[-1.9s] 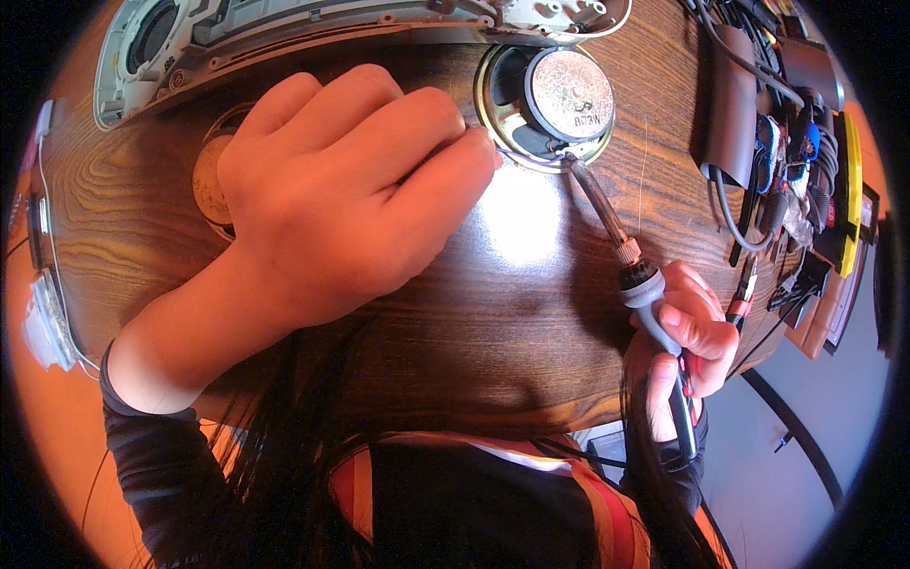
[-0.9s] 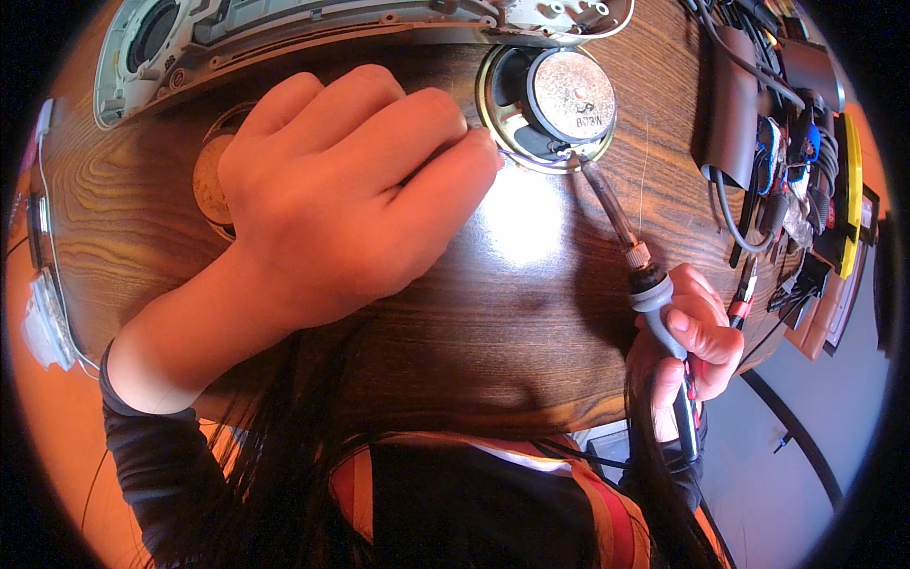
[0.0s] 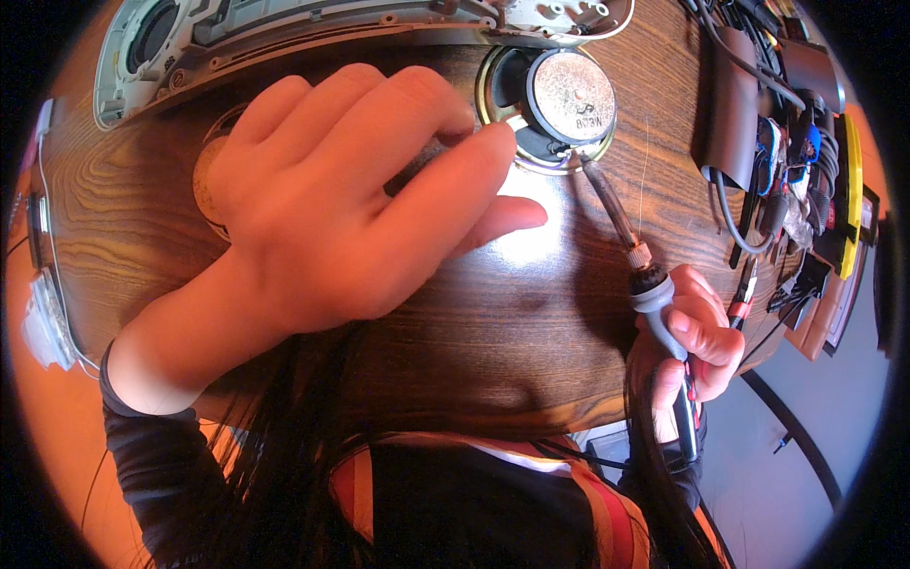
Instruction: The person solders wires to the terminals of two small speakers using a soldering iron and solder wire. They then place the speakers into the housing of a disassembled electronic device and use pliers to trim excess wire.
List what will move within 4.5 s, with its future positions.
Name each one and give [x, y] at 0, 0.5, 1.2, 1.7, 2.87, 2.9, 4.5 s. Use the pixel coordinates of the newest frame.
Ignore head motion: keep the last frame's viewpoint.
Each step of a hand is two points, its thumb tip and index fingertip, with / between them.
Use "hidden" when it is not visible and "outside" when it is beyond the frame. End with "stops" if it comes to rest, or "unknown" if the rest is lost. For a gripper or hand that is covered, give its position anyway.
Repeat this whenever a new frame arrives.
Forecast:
soldering iron with grey grip: [654, 302] [653, 300] [680, 333] [670, 318] [638, 291] [638, 291] [641, 298]
left hand: [477, 199]/[487, 133] [484, 206]/[488, 132] [508, 287]/[520, 196] [485, 549]/[485, 506] [509, 431]/[492, 396] [510, 431]/[493, 395] unknown
right hand: [651, 401]/[670, 316] [654, 391]/[670, 317] [667, 409]/[700, 341] [661, 383]/[685, 333] [622, 341]/[653, 299] [623, 340]/[652, 299] [627, 353]/[657, 305]

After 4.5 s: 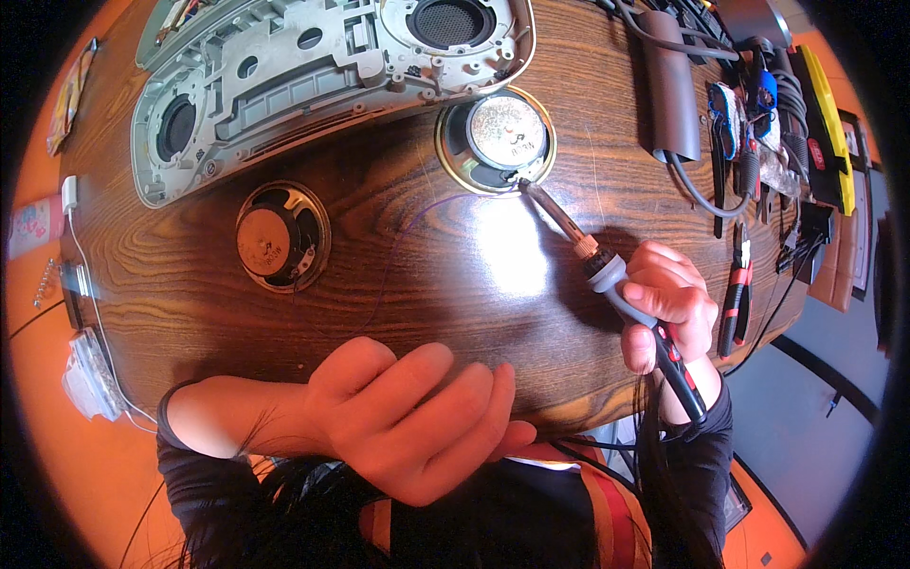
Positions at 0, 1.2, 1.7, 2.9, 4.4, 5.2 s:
soldering iron with grey grip: [613, 283] [614, 278] [610, 282] [617, 228] [622, 202] [97, 116]
right hand: [612, 336]/[628, 286] [612, 335]/[628, 286] [608, 326]/[622, 286] [616, 249]/[714, 225] [649, 239]/[613, 218] [653, 235]/[615, 198]

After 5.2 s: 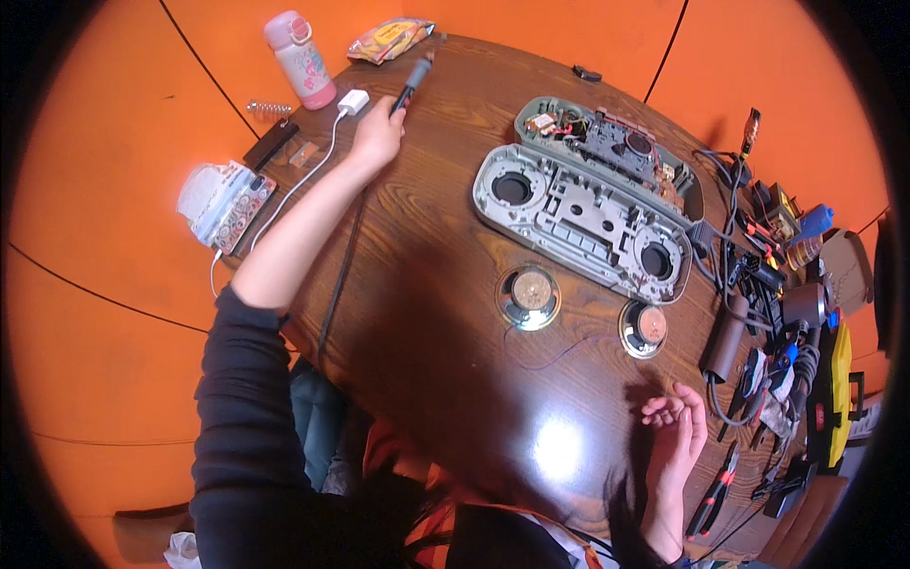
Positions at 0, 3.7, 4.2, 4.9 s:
right hand: [686, 407]/[674, 385] [663, 407]/[660, 384] stops

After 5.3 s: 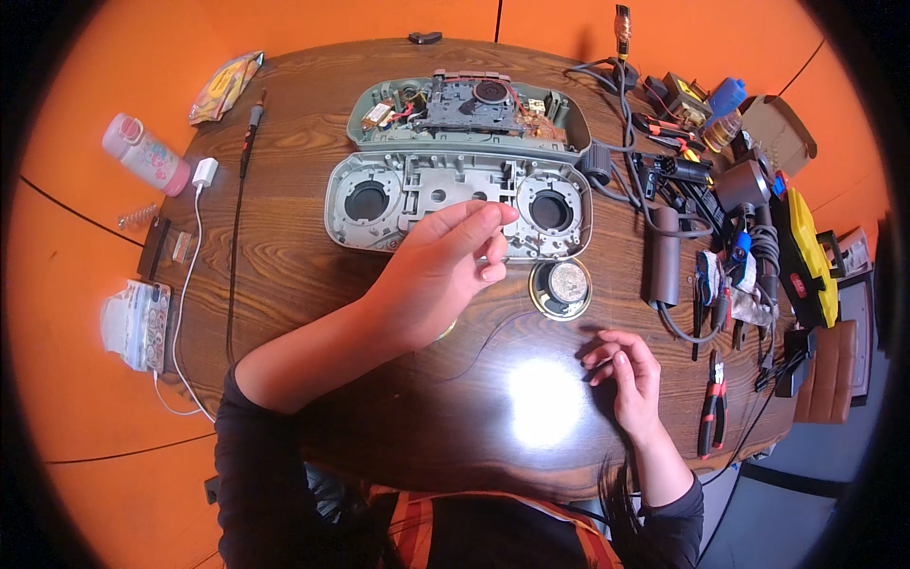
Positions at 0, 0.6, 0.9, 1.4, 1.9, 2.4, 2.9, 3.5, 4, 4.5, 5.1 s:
small round speaker: [562, 286] [562, 286] [562, 286] [558, 295] [549, 318] stops
small round speaker: [431, 303] [431, 303] [431, 303] [423, 312] [409, 323] [409, 327] [406, 330] [388, 325] stops
left hand: [482, 212]/[504, 225] [366, 248]/[366, 241] [375, 267]/[386, 258] [406, 303]/[425, 278] [375, 330]/[418, 283] [391, 346]/[426, 284] [396, 350]/[408, 282] [384, 347]/[396, 272] [385, 347]/[395, 268] stops
right hand: [614, 350]/[599, 335] [626, 343]/[609, 325] [640, 291]/[634, 268] [605, 286]/[584, 272] [594, 332]/[565, 288] [568, 355]/[557, 299] [570, 360]/[563, 302] [566, 356]/[572, 295] [573, 340]/[577, 299] [569, 312]/[574, 305] [611, 294]/[613, 257]

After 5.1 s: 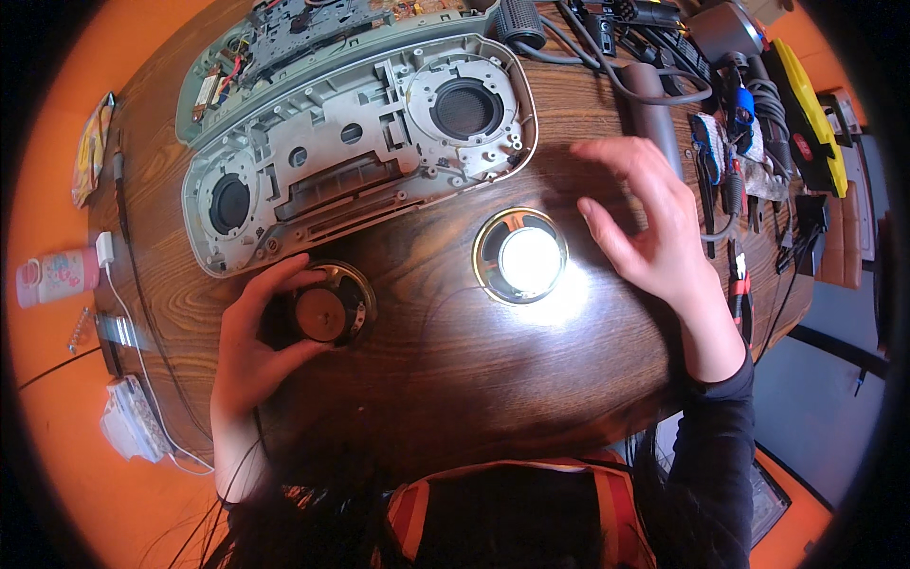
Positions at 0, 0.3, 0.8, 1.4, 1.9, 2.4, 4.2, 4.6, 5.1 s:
small round speaker: [520, 256] [520, 256] [523, 260] [540, 290] [561, 191] [465, 54] [494, 97] stops
small round speaker: [331, 304] [331, 306] [340, 318] [339, 346] [258, 287] [227, 188] [236, 194] [237, 193] [247, 201]
thin purple wire: [431, 310] [431, 310] [431, 310] [419, 253] [364, 175] [310, 97] [305, 110] [304, 111] [318, 115]
left hand: [328, 349]/[299, 254] [323, 352]/[303, 261] [330, 365]/[308, 272] [291, 353]/[364, 306] [261, 304]/[234, 242] [211, 179]/[228, 168] [204, 184]/[200, 173] [203, 182]/[200, 173] [216, 177]/[216, 170]
right hand: [591, 202]/[582, 151] [578, 262]/[548, 224] [560, 298]/[534, 225] [602, 230]/[536, 233] [558, 194]/[573, 144] [478, 26]/[493, 36] [507, 61]/[498, 79] stops

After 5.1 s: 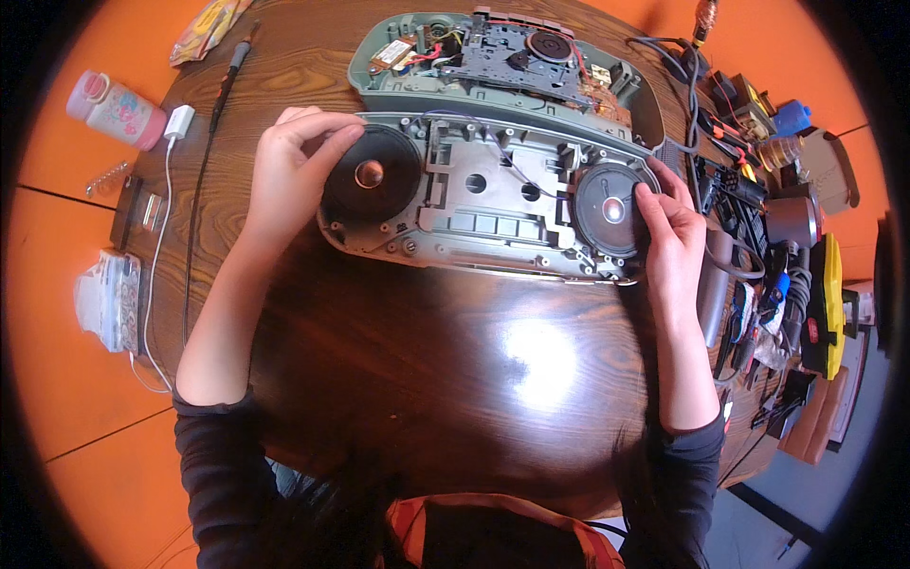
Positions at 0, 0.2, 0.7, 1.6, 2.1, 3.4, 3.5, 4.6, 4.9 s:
left hand: [356, 134]/[357, 127] [357, 131]/[360, 123] [355, 132]/[358, 111] [399, 194]/[382, 124] [388, 187]/[383, 120] [406, 184]/[354, 153] [407, 185]/[354, 153] [388, 206]/[388, 124] [397, 205]/[392, 132]
right hand: [639, 187]/[626, 195] [639, 189]/[628, 197] [640, 192]/[654, 172] [602, 234]/[627, 187] [601, 232]/[628, 189] [587, 230]/[637, 179] [586, 229]/[635, 176] [618, 224]/[643, 168] [608, 237]/[629, 157]

